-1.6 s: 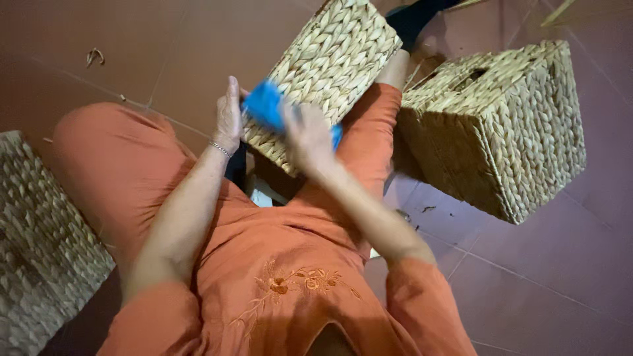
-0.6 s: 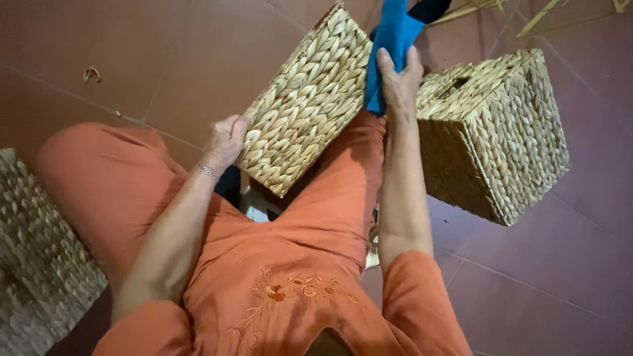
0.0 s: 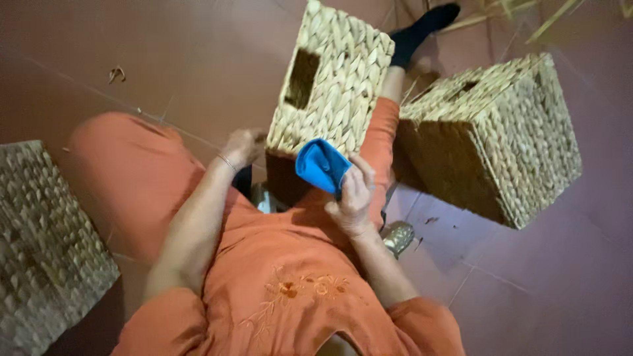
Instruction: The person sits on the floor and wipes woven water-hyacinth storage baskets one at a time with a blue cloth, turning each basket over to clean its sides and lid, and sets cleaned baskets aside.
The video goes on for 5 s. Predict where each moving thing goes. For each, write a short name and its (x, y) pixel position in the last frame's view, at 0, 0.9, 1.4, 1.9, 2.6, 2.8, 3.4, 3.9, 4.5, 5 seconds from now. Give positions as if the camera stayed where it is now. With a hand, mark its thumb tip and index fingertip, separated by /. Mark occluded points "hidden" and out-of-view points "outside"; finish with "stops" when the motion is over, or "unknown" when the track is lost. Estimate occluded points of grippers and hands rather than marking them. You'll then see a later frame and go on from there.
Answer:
blue cloth: (322, 166) (351, 40) (322, 130) (299, 163) (306, 125) (293, 170) (337, 111) (384, 51) (341, 96) (294, 173)
small rectangular woven basket: (330, 87) (316, 118) (331, 107) (332, 106) (332, 103) (332, 104) (327, 114) (322, 114) (326, 115) (332, 106)
left hand: (265, 136)/(271, 127) (270, 125)/(274, 131) (275, 125)/(279, 131) (273, 122)/(280, 132) (277, 123)/(280, 148) (276, 119)/(279, 143) (275, 123)/(275, 148) (272, 122)/(271, 147) (274, 121)/(275, 146) (278, 118)/(282, 141)
right hand: (334, 184)/(343, 163) (357, 76)/(375, 41) (347, 154)/(346, 122) (327, 181)/(321, 153) (333, 155)/(331, 123) (321, 185)/(314, 158) (342, 145)/(354, 115) (375, 80)/(398, 50) (353, 127)/(362, 97) (323, 188)/(319, 161)

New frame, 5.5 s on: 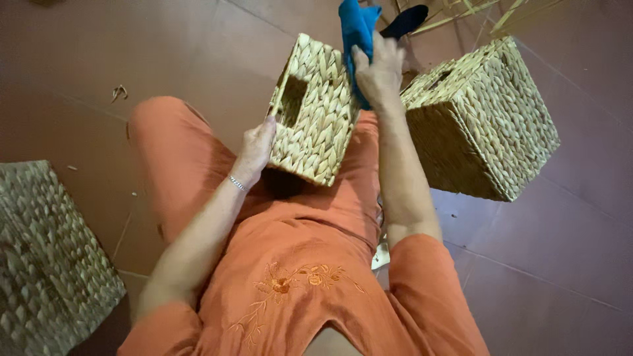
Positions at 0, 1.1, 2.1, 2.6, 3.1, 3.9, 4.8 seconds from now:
blue cloth: (358, 36) (310, 139) (289, 77) (336, 21) (272, 143) (278, 127) (316, 40)
small rectangular woven basket: (313, 111) (310, 82) (302, 102) (300, 99) (307, 79) (304, 68) (303, 81)
left hand: (270, 118)/(278, 135) (264, 118)/(267, 131) (254, 121)/(256, 134) (255, 118)/(260, 127) (257, 108)/(262, 114) (259, 89)/(262, 103) (263, 91)/(265, 101)
right hand: (355, 50)/(366, 32) (308, 152)/(314, 143) (312, 98)/(304, 64) (345, 51)/(344, 15) (297, 146)/(281, 124) (306, 126)/(288, 108) (326, 62)/(324, 30)

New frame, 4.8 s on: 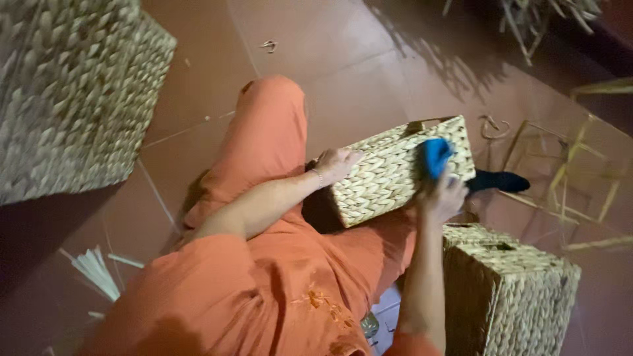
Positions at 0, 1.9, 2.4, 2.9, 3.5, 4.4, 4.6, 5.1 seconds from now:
blue cloth: (435, 159) (436, 197) (441, 195) (447, 197) (442, 185) (355, 186) (346, 177) (346, 179)
small rectangular woven basket: (398, 172) (414, 179) (417, 175) (421, 175) (419, 173) (392, 181) (389, 177) (387, 176)
right hand: (427, 178)/(448, 160) (418, 211)/(447, 205) (426, 208)/(452, 201) (432, 213)/(457, 204) (425, 203)/(455, 193) (345, 204)/(366, 190) (339, 194)/(360, 181) (342, 196)/(362, 186)

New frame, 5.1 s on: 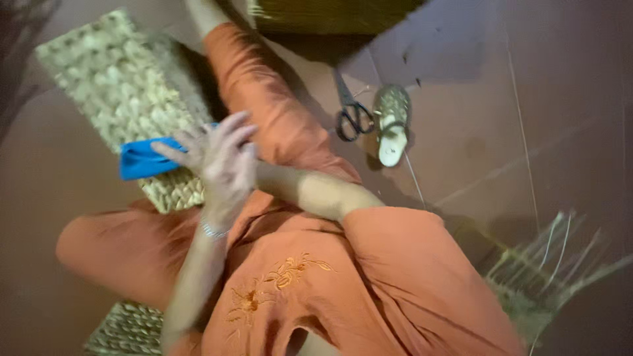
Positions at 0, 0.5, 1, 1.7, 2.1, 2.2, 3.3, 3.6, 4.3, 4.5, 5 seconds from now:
blue cloth: (150, 158) (168, 146) (142, 116) (131, 52) (207, 161) (207, 140) (191, 160) (122, 15) (141, 71) outside (187, 129)
small rectangular woven basket: (133, 107) (159, 87) (180, 69) (181, 78) (167, 65) (157, 74) (169, 83) (184, 87) (184, 84) (179, 88) (179, 77)
left hand: (249, 148)/(251, 127) (163, 164)/(171, 156) (174, 143)/(196, 148) (168, 144)/(189, 148) (157, 130)/(161, 123) (128, 94)/(138, 93) (150, 148)/(161, 131) (165, 133)/(186, 144) (163, 138)/(175, 132) (162, 138)/(176, 131) (164, 135)/(184, 134)
right hand: (183, 153)/(154, 138) (195, 132)/(156, 134) (190, 112)/(134, 99) (177, 47)/(122, 25) (242, 162)/(208, 149) (233, 151)/(212, 131) (242, 150)/(189, 143) (184, 27)/outside (196, 68)/(142, 45) outside (233, 119)/(187, 106)

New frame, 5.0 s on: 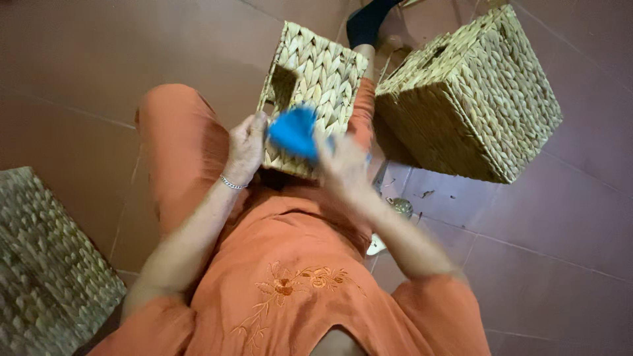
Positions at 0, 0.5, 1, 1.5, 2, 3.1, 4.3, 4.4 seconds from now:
blue cloth: (296, 133) (293, 125) (319, 25) (266, 175) (296, 69) (292, 157) (336, 9) (324, 35)
small rectangular woven basket: (311, 99) (291, 113) (287, 118) (288, 113) (284, 125) (312, 102) (305, 103) (302, 109)
left hand: (262, 116)/(270, 126) (242, 127)/(254, 134) (240, 129)/(250, 132) (238, 133)/(243, 138) (232, 128)/(241, 138) (263, 122)/(265, 142) (267, 114)/(275, 126) (267, 117)/(274, 128)
right hand: (324, 155)/(318, 126) (310, 159)/(314, 126) (329, 59)/(342, 30) (290, 197)/(286, 169) (310, 100)/(320, 71) (308, 189)/(309, 155) (334, 48)/(356, 12) (328, 74)/(340, 36)

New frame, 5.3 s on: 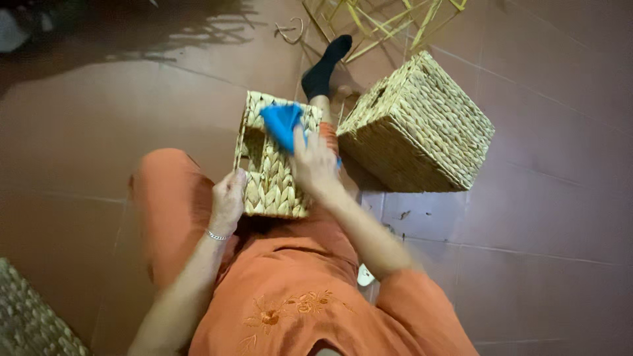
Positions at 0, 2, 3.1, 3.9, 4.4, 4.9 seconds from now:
blue cloth: (283, 126) (223, 129) (261, 143) (259, 142) (251, 117) (181, 211)
small rectangular woven basket: (277, 158) (210, 169) (214, 171) stops
left hand: (240, 171)/(247, 185) (139, 194)/(155, 182) (144, 193)/(139, 191) (167, 185)/(140, 181) stops
right hand: (293, 156)/(300, 124) (239, 136)/(244, 134) (262, 163)/(270, 138) (261, 160)/(265, 134) (257, 130)/(261, 103) (213, 223)/(203, 196)

